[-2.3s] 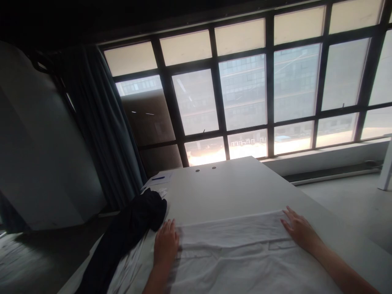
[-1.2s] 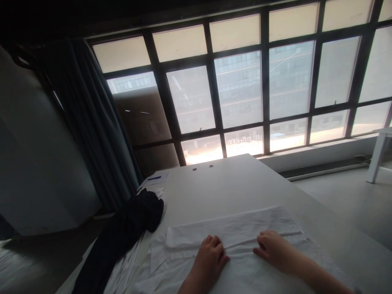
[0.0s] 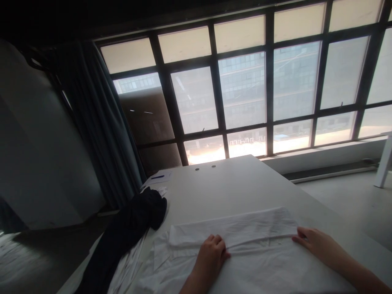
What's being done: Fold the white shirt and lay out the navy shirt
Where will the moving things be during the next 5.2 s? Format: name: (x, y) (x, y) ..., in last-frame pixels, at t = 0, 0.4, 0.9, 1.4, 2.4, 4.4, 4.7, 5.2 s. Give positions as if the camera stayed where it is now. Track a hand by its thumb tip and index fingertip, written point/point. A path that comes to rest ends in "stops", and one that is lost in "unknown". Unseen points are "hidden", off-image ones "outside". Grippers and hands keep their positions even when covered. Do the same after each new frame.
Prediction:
white shirt: (242, 255) (242, 254) (240, 252) (240, 252) (241, 255) (263, 257) stops
left hand: (228, 253)/(226, 254) (234, 256)/(238, 248) (246, 282)/(242, 246) (185, 266)/(185, 245) (160, 266)/(153, 257) (200, 217)/(200, 215) (200, 221)/(202, 223) (201, 221)/(201, 230)
right hand: (294, 238)/(303, 243) (285, 232)/(286, 231) (255, 264)/(249, 237) (279, 246)/(271, 226) (207, 255)/(207, 235) unknown

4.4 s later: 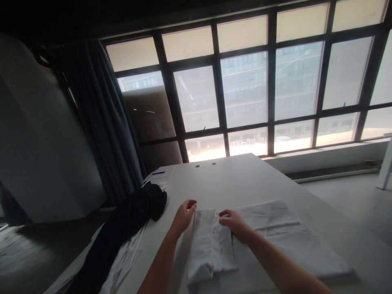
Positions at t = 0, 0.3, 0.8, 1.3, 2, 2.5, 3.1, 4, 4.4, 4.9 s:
left hand: (199, 205)/(199, 205) (199, 209)/(201, 213) (201, 211)/(200, 220) (198, 215)/(199, 218) (197, 216)/(196, 218) (216, 234)/(215, 226) (205, 219)/(210, 221) (193, 284)/(208, 269) (202, 285)/(209, 277) (206, 278)/(209, 278)

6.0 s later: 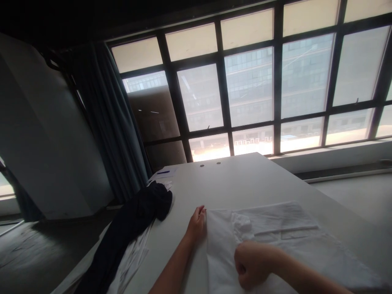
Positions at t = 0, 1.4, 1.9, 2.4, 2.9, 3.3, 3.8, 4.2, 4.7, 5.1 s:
white shirt: (277, 250) (275, 248) (275, 249) (276, 248) (275, 245) (273, 220) (274, 220) (274, 220) (273, 220) (270, 225)
left hand: (203, 210)/(206, 210) (211, 215)/(210, 219) (208, 215)/(208, 219) (207, 215)/(205, 219) (205, 214)/(206, 215) (237, 253)/(233, 230) (233, 246)/(234, 235) (222, 246)/(236, 235) (225, 256)/(236, 230) (239, 255)/(231, 247)
right hand: (245, 285)/(244, 285) (230, 212)/(230, 213) (230, 209)/(231, 211) (232, 212)/(232, 211) (216, 230)/(217, 216) (229, 202)/(228, 203) (237, 245)/(237, 235) (247, 236)/(240, 237) (256, 240)/(251, 243) (253, 251)/(257, 256)

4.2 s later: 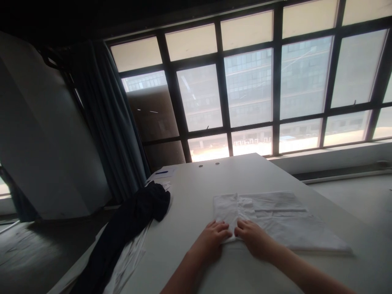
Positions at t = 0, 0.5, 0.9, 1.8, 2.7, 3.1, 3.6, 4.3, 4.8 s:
white shirt: (271, 221) (271, 221) (267, 227) (264, 232) (264, 233) (263, 233) (263, 235) (255, 243) (254, 245)
left hand: (220, 248)/(234, 236) (223, 258)/(234, 231) (237, 257)/(229, 248) (250, 270)/(248, 259) (263, 286)/(251, 232) (255, 269)/(245, 240) (244, 273)/(232, 229) (214, 218)/(214, 223) (215, 219)/(212, 223)
right hand: (245, 238)/(238, 238) (254, 241)/(249, 245) (251, 253)/(255, 257) (257, 226)/(249, 220) (244, 223)/(237, 216) (240, 235)/(236, 219) (240, 245)/(230, 224) (235, 241)/(233, 234) (246, 237)/(237, 234)

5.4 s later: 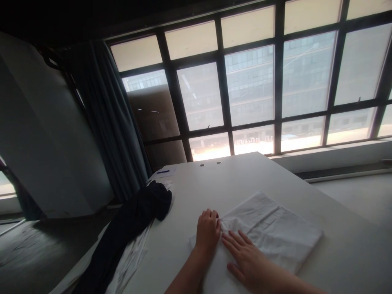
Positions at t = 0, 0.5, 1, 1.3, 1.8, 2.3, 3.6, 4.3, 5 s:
white shirt: (255, 244) (254, 243) (255, 244) (251, 244) (251, 240) (241, 243) (233, 253) (222, 256) (224, 255)
left hand: (219, 221)/(219, 220) (254, 259)/(240, 227) (251, 269)/(243, 231) (245, 251)/(238, 232) (261, 265)/(240, 224) (267, 257)/(252, 219) (201, 224)/(201, 223) (200, 211)/(201, 217) (200, 215)/(202, 218)
right hand: (232, 268)/(220, 243) (273, 205)/(279, 205) (275, 206)/(273, 205) (269, 207)/(263, 206) (262, 193)/(257, 193) (236, 191)/(234, 188) (234, 207)/(229, 206) (231, 208)/(234, 215) (232, 212)/(230, 208)

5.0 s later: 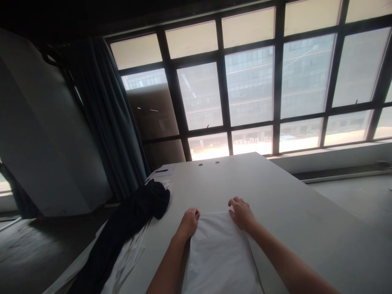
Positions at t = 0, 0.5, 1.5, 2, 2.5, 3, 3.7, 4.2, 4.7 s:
white shirt: (220, 253) (218, 254) (209, 237) (209, 232) (212, 234) (211, 235) (211, 236) (225, 247) (231, 254)
left hand: (197, 214)/(200, 217) (202, 220)/(207, 210) (206, 241)/(196, 224) (215, 267)/(217, 262) (214, 269)/(212, 267) (193, 264)/(194, 271) (226, 268)/(225, 239) (223, 290)/(227, 260) (222, 276)/(224, 264)
right hand: (229, 211)/(227, 208) (212, 229)/(208, 216) (235, 252)/(233, 239) (245, 247)/(233, 243) (255, 264)/(236, 259) (254, 266)/(240, 265) (236, 263)/(222, 239) (243, 290)/outside (239, 239)/(233, 222)

